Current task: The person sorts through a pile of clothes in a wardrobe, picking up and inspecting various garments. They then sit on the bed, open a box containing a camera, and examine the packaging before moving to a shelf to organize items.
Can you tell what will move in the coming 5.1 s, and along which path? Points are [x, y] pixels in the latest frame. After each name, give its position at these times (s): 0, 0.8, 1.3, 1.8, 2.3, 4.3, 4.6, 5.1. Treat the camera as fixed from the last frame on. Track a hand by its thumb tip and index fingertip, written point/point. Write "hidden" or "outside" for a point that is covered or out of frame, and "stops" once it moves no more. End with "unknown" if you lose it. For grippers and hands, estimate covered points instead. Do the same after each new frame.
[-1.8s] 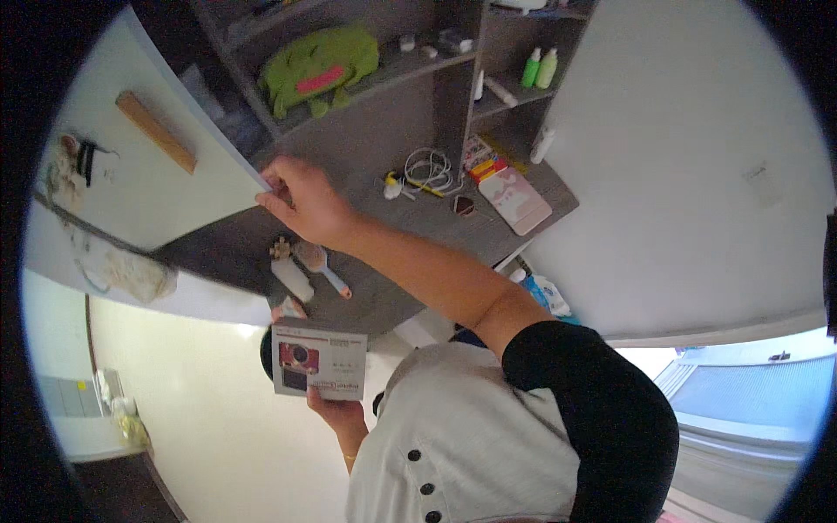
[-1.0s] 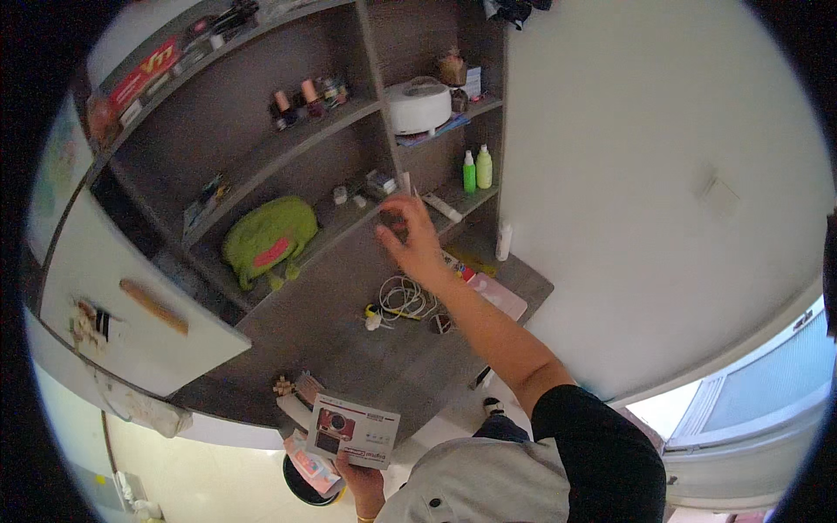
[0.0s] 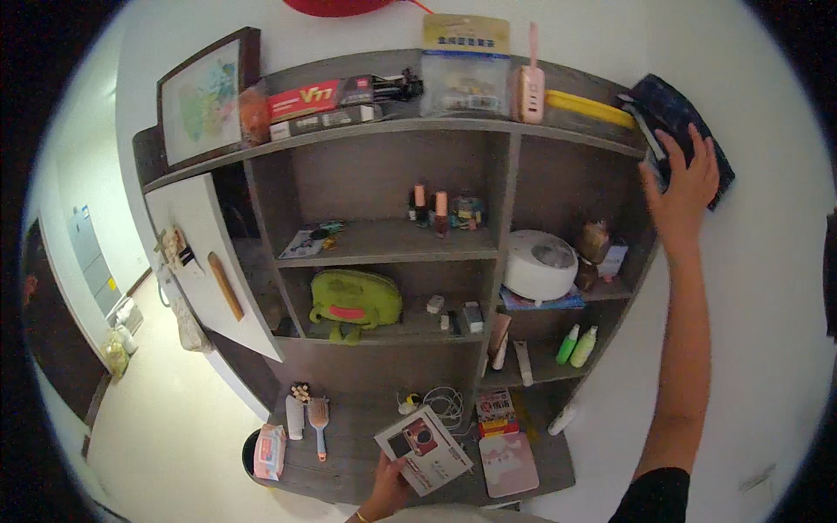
white digital camera box: [424, 450] [427, 441] [410, 443] [407, 450] [406, 462] outside outside outside
dark blue plaid cloth: [680, 131] [670, 142] [675, 128] [674, 178] hidden hidden hidden hidden
left hand: [406, 460]/[404, 442] [406, 452]/[405, 433] [382, 447]/[397, 442] [382, 457]/[391, 444] [377, 467]/[389, 456] [338, 518]/[351, 515] outside/[367, 520] outside
right hand: [649, 165]/[663, 131] [684, 140]/[683, 97] [696, 121]/[706, 92] [668, 130]/[670, 105] [608, 282]/[632, 260] [447, 517]/[463, 509] [452, 506]/[460, 502] [469, 498]/[468, 501]

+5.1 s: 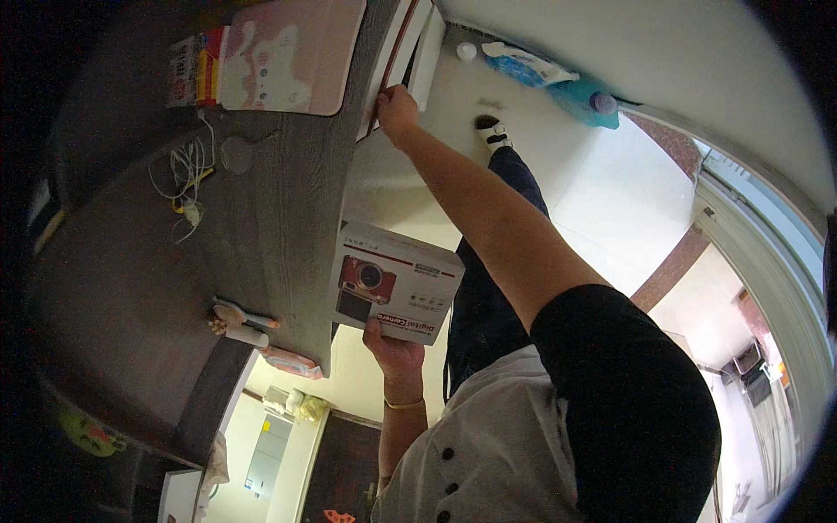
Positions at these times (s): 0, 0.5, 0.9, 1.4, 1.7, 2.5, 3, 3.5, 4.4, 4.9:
white digital camera box: [396, 282] [405, 272] [408, 267] [405, 261] [390, 257] [411, 234] [424, 210] [433, 180] [485, 231] [487, 239]
white-fronted drawer of cables and odds and ends: [383, 68] [381, 67] [380, 70] [386, 69] [389, 79] hidden hidden hidden [429, 82] [426, 99]
left hand: [369, 321]/[372, 282] [375, 311]/[379, 272] [377, 305]/[381, 266] [373, 300]/[379, 265] [360, 298]/[364, 263] [394, 271]/[378, 246] [427, 250]/[372, 204] [421, 205]/[389, 156] [476, 251]/[443, 173] [478, 256]/[458, 184]
right hand: [381, 95]/[389, 95] [380, 98]/[386, 90] [376, 98]/[386, 91] [395, 79]/[390, 86] [405, 77]/[388, 88] [410, 82]/[396, 94] [404, 90]/[399, 92] [419, 83]/[409, 97] [467, 120]/[446, 123] [469, 133]/[454, 131]

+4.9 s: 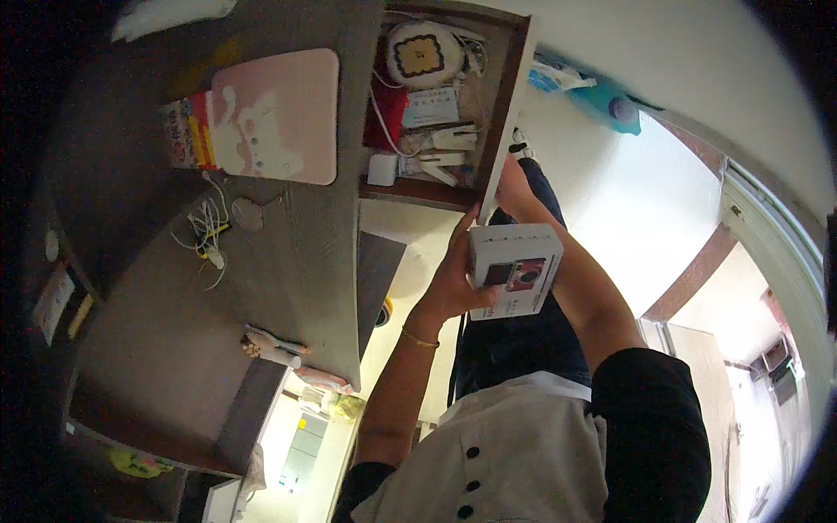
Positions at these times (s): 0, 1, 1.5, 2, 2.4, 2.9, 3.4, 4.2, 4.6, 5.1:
white digital camera box: [514, 271] [498, 259] [498, 257] [497, 256] [497, 258] [491, 271] [478, 273] [459, 271] [483, 282] [478, 272]
white-fronted drawer of cables and odds and ends: [445, 111] [422, 116] [413, 112] [430, 114] [509, 117] stops
round white pouch with biscuit pattern: [422, 55] [422, 55] [422, 55] [422, 55] [422, 55] [467, 54] [461, 151] [506, 148] [506, 148] [480, 163]
light blue ID card: [430, 106] [430, 106] [430, 106] [430, 106] [430, 106] [430, 106] [430, 106] [430, 106] [463, 125] [485, 127]
left hand: [505, 290]/[483, 210] [481, 285]/[478, 213] [482, 285]/[478, 211] [482, 283]/[476, 210] [487, 286]/[478, 221] [482, 302]/[466, 248] [459, 303]/[449, 264] [444, 298]/[423, 254] [460, 303]/[443, 254] [467, 304]/[437, 245]
right hand: [492, 146]/[477, 144] [497, 133]/[472, 131] [491, 132]/[475, 128] [502, 129]/[502, 121] [509, 91]/[529, 46] [494, 60]/[490, 23] [439, 127]/[449, 96] [428, 94]/[434, 69] [482, 138]/[486, 95] [490, 165]/[490, 138]

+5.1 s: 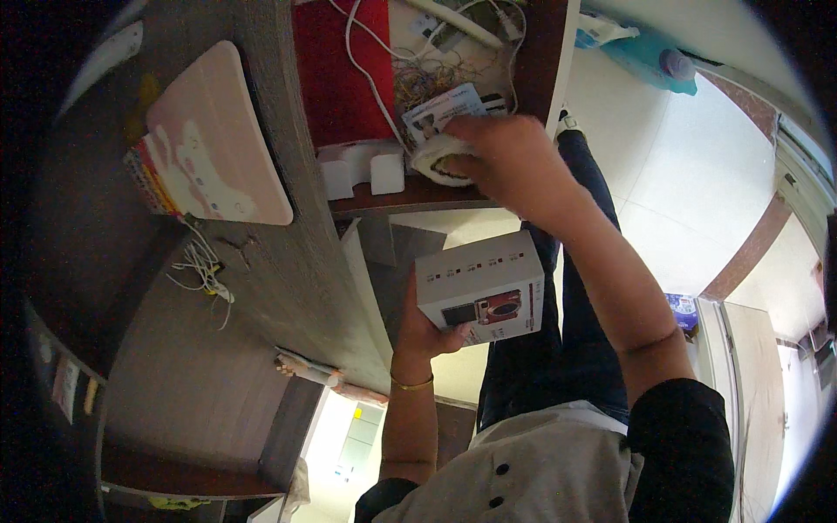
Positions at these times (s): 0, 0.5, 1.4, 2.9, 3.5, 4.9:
white digital camera box: [480, 288] [490, 285] [513, 321] [480, 280] [484, 279] [426, 245]
white-fronted drawer of cables and odds and ends: [429, 102] [429, 102] [377, 92] [296, 98] stops
white-fronted drawer of medicine boxes: hidden hidden hidden [360, 87] [359, 86] [383, 104]
round white pouch with biscuit pattern: [447, 160] [503, 37] hidden hidden hidden hidden
left hand: [467, 328]/[430, 260] [477, 328]/[441, 258] [490, 344]/[484, 278] [466, 303]/[444, 251] [472, 296]/[451, 244] [423, 267]/[386, 232]
right hand: [460, 159]/[454, 124] [497, 22]/[521, 4] [397, 117]/[391, 55] [397, 63]/[393, 91] [391, 75]/[390, 84] [420, 107]/[412, 121]

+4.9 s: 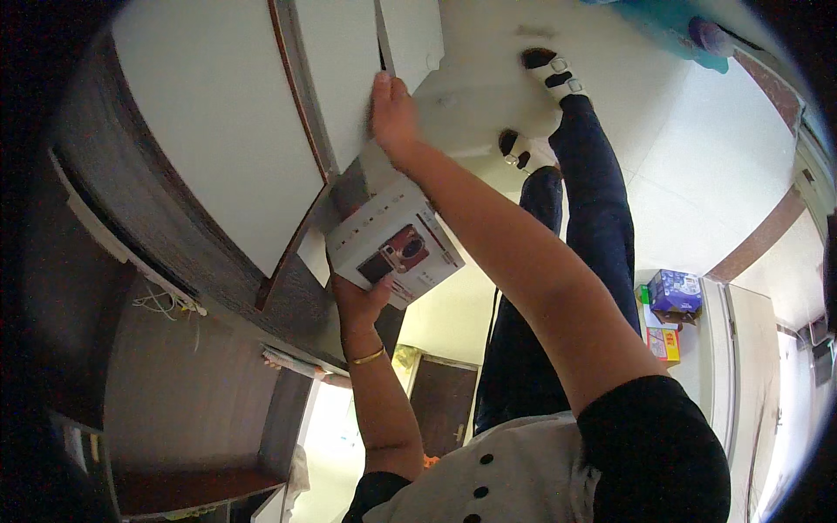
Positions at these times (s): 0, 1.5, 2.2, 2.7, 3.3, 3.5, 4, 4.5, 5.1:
white digital camera box: [396, 243] [529, 229] [446, 261] [461, 250] [470, 235] [475, 235] [471, 238] [473, 238] [460, 270]
white-fronted drawer of medicine boxes: [337, 78] [402, 38] [326, 10] stops
small plain white cupboard door: [412, 39] hidden [397, 5] outside outside outside outside [390, 58] hidden
left hand: [393, 272]/[351, 230] [503, 270]/[489, 154] [434, 288]/[402, 245] [439, 271]/[421, 237] [450, 259]/[437, 220] [465, 270]/[439, 217] [459, 274]/[438, 223] [467, 273]/[441, 228] [466, 295]/[435, 267]
right hand: [380, 77]/[375, 93] [527, 78]/[514, 49] [375, 92]/[368, 35] [453, 70]/[410, 13] [498, 28]/outside [510, 27]/outside [494, 39]/outside [403, 137]/[392, 103] [437, 204]/[428, 188]

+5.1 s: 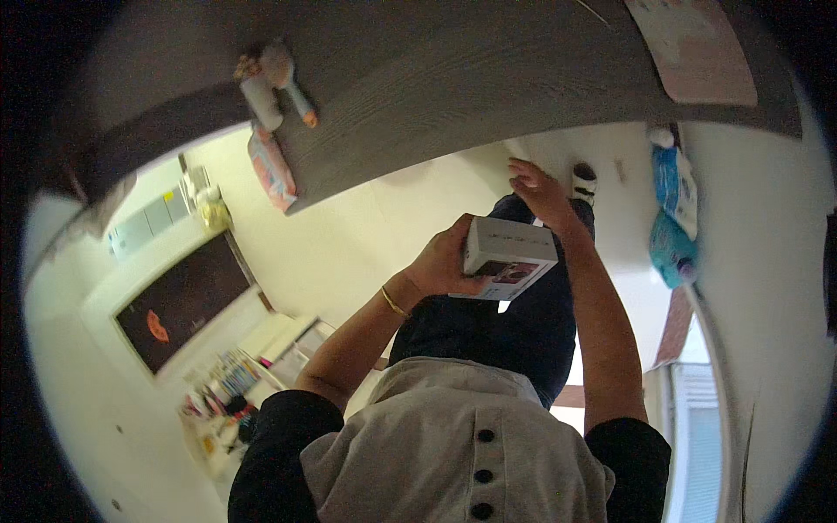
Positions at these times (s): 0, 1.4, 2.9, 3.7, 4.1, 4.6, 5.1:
white digital camera box: [507, 258] [374, 336] [264, 338] [214, 329] [217, 328] [216, 327] [153, 364]
left hand: [486, 279]/[483, 226] [374, 357]/[368, 320] [267, 367]/[246, 325] [208, 363]/[209, 305] [199, 348]/[201, 290] [199, 348]/[197, 289] [158, 407]/[149, 337]
right hand: [510, 181]/[512, 162] [394, 51]/[364, 55] unknown

